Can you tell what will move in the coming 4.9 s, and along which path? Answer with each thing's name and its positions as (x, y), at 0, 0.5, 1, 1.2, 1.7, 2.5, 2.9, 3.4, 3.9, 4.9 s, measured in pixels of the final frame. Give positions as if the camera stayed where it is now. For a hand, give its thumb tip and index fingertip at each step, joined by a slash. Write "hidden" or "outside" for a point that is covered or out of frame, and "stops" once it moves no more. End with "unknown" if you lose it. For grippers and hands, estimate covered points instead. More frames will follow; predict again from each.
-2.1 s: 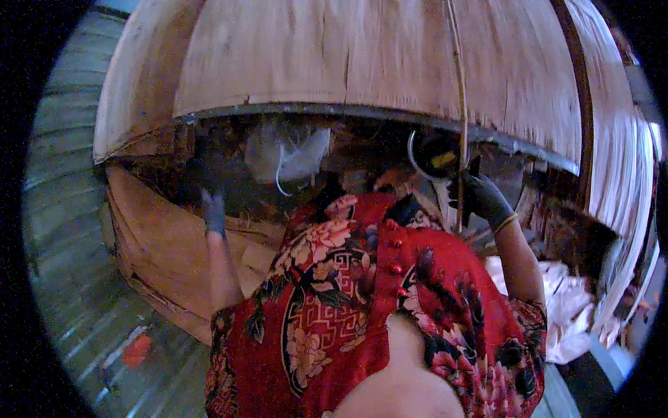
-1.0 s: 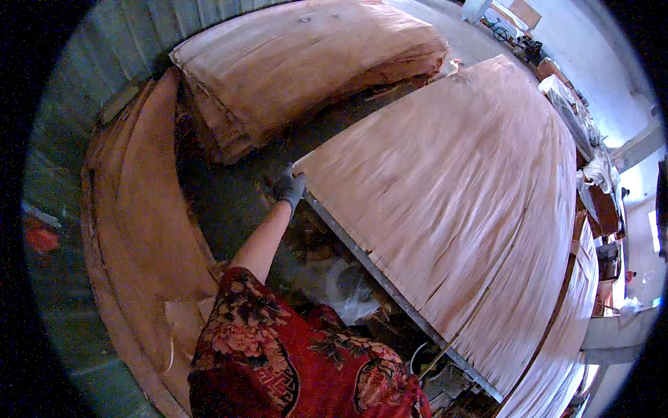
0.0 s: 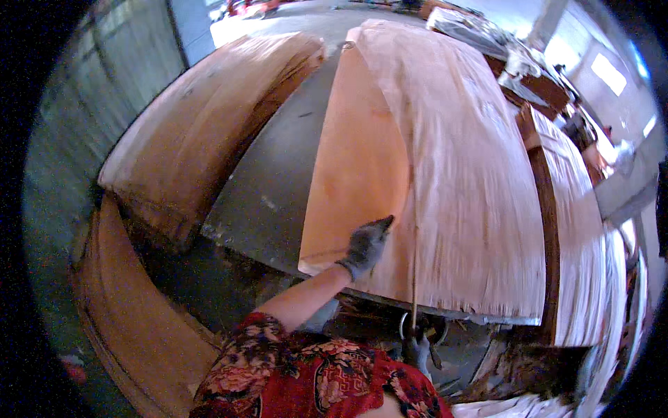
long thin bamboo stick: (414, 209) (413, 256) (408, 318) hidden hidden hidden hidden hidden hidden hidden
large pale wood veneer sheet: (428, 157) (453, 175) (460, 192) (454, 190) (495, 239) (566, 257) (582, 267) (599, 258) (597, 262) (590, 274)
small black knife: (434, 355) (407, 330) (420, 302) (426, 288) (462, 307) (588, 329) (600, 332) (610, 333) (604, 335) (608, 341)
left hand: (387, 229)/(391, 220) (465, 286)/(466, 279) (363, 222)/(364, 218) (310, 227)/(313, 228) (328, 279)/(327, 272) (528, 323)/(524, 315) (537, 314)/(532, 308) (556, 303)/(553, 297) (561, 300)/(555, 296) (567, 329)/(561, 327)
right hand: (407, 335)/(409, 330) (397, 333)/(394, 334) (403, 333)/(426, 319) (414, 291)/(426, 281) (457, 314)/(449, 315) (584, 330)/(579, 333) (597, 338)/(596, 332) (609, 331)/(607, 330) (603, 332)/(602, 331) (606, 341)/(609, 337)

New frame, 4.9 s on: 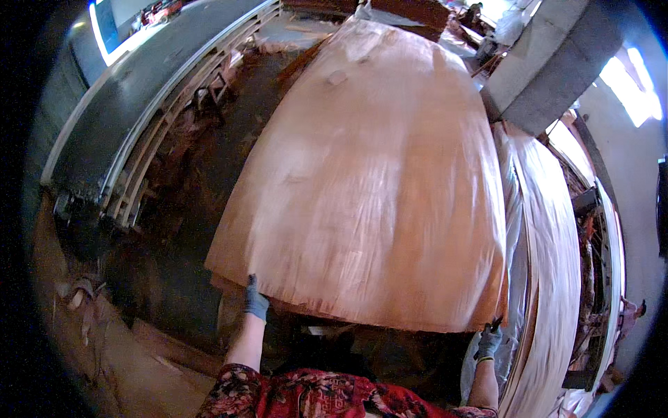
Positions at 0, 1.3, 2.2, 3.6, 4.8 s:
long thin bamboo stick: hidden hidden hidden (510, 336) (404, 235)
large pale wood veneer sheet: (371, 178) (374, 269) (407, 220) (377, 159) (377, 159)
small black knife: (496, 324) (472, 320) (466, 337) (510, 364) (428, 376)
left hand: (252, 272)/(260, 268) (267, 283)/(265, 289) (261, 283)/(266, 288) (358, 293)/(357, 294) (321, 327)/(319, 330)
right hand: (487, 323)/(496, 314) (463, 320)/(466, 318) (464, 334)/(465, 333) (508, 362)/(506, 362) (422, 379)/(426, 374)

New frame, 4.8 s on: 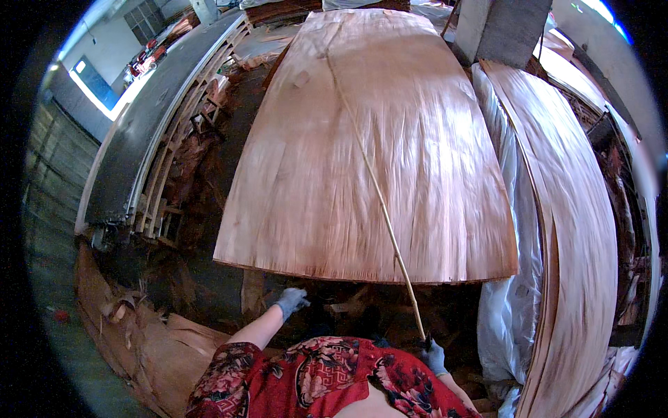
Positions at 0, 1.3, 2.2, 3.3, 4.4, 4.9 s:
long thin bamboo stick: (378, 193) (292, 114) (215, 152) (125, 146) (144, 139) (144, 149)
small black knife: (428, 344) (332, 199) (254, 222) (126, 210) (157, 99) (134, 128)
left hand: (305, 291)/(306, 295) (222, 318)/(224, 318) (227, 363)/(223, 363) (134, 227)/(132, 225) (123, 206)/(119, 209) (124, 205)/(121, 204)
right hand: (421, 347)/(427, 342) (325, 200)/(326, 206) (247, 221)/(248, 225) (125, 212)/(128, 215) (158, 97)/(158, 98) (135, 125)/(136, 124)

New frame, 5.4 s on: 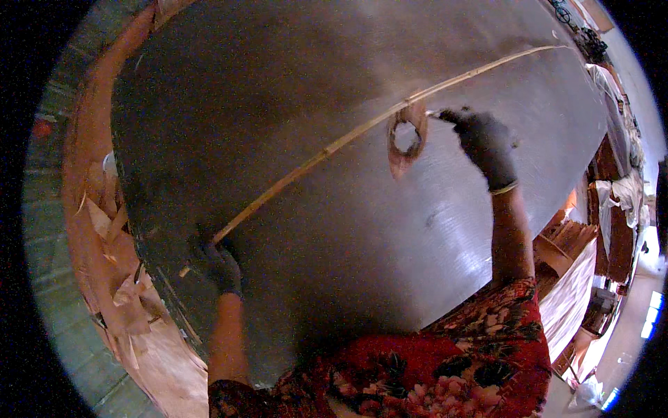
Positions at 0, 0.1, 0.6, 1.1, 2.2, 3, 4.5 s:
long thin bamboo stick: (371, 123) (372, 123) (384, 81) (381, 187) (235, 369) (149, 238) (128, 35)
small black knife: (447, 116) (426, 137) (434, 261) (398, 337) (245, 354) (154, 247) (119, 63)
left hand: (214, 247)/(207, 235) (216, 241)/(211, 230) (204, 219)/(201, 208) (231, 322)/(226, 315) (207, 371)/(200, 365) (133, 302)/(128, 295) (103, 99)/(108, 96)
right hand: (462, 126)/(451, 116) (445, 148)/(436, 141) (449, 276)/(438, 264) (386, 347)/(385, 332) (235, 352)/(237, 346) (151, 249)/(152, 252) (114, 70)/(118, 68)

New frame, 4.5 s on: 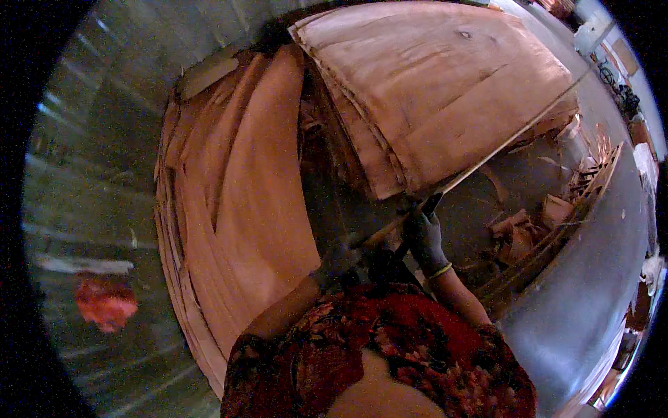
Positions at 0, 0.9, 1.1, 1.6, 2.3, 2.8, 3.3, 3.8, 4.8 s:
long thin bamboo stick: (475, 167) (483, 111) (479, 120) (466, 119) (440, 105) (465, 99) (454, 91) (458, 95) (419, 120)
small black knife: (431, 204) (445, 170) (416, 192) (400, 169) (377, 137) (390, 158) (376, 152) (373, 216) (328, 244)
split reddish wood veneer sheet: (444, 84) (444, 84) (444, 84) (444, 84) (418, 65) (423, 54) (454, 79) (461, 101) (450, 90)
left hand: (368, 252)/(369, 243) (274, 128)/(277, 126) (270, 115)/(272, 113) (295, 50)/(295, 53) (323, 30)/(324, 24) (352, 6)/outside (401, 56)/(418, 51) (400, 103)/(417, 103) (415, 114)/(420, 114)
right hand: (415, 210)/(410, 203) (437, 166)/(427, 167) (410, 187)/(403, 189) (401, 174)/(394, 178) (374, 132)/(366, 137) (384, 151)/(383, 154) (372, 145)/(370, 145) (366, 206)/(366, 209) (332, 228)/(331, 228)

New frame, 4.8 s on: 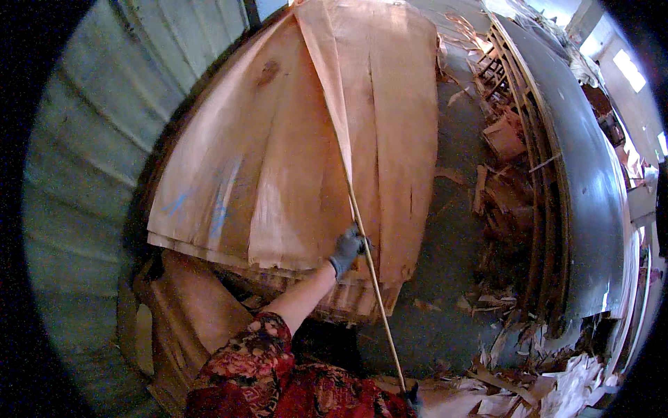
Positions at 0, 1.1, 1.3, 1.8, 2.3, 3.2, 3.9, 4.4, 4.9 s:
long thin bamboo stick: (357, 214) (401, 174) (402, 159) (377, 182) (350, 175) hidden hidden hidden hidden
small black knife: (412, 393) (427, 339) (420, 310) (393, 331) (362, 324) (358, 180) (422, 105) (429, 139) (449, 162)
split reddish wood veneer sheet: (350, 146) (351, 145) (351, 145) (343, 170) (365, 154) (355, 126) (383, 130) (378, 136) (377, 109)
left hand: (367, 238)/(371, 232) (276, 228)/(260, 220) (270, 226)/(240, 217) (282, 225)/(276, 220) (351, 210)/(349, 198) (294, 143)/(291, 139) (339, 174)/(319, 155) (334, 170)/(317, 162) (365, 148)/(362, 134)
right hand: (400, 380)/(401, 382) (417, 338)/(413, 340) (410, 312)/(405, 315) (384, 333)/(379, 334) (353, 325)/(353, 326) (345, 188)/(358, 172) (412, 108)/(413, 114) (420, 144)/(422, 150) (435, 165)/(433, 167)

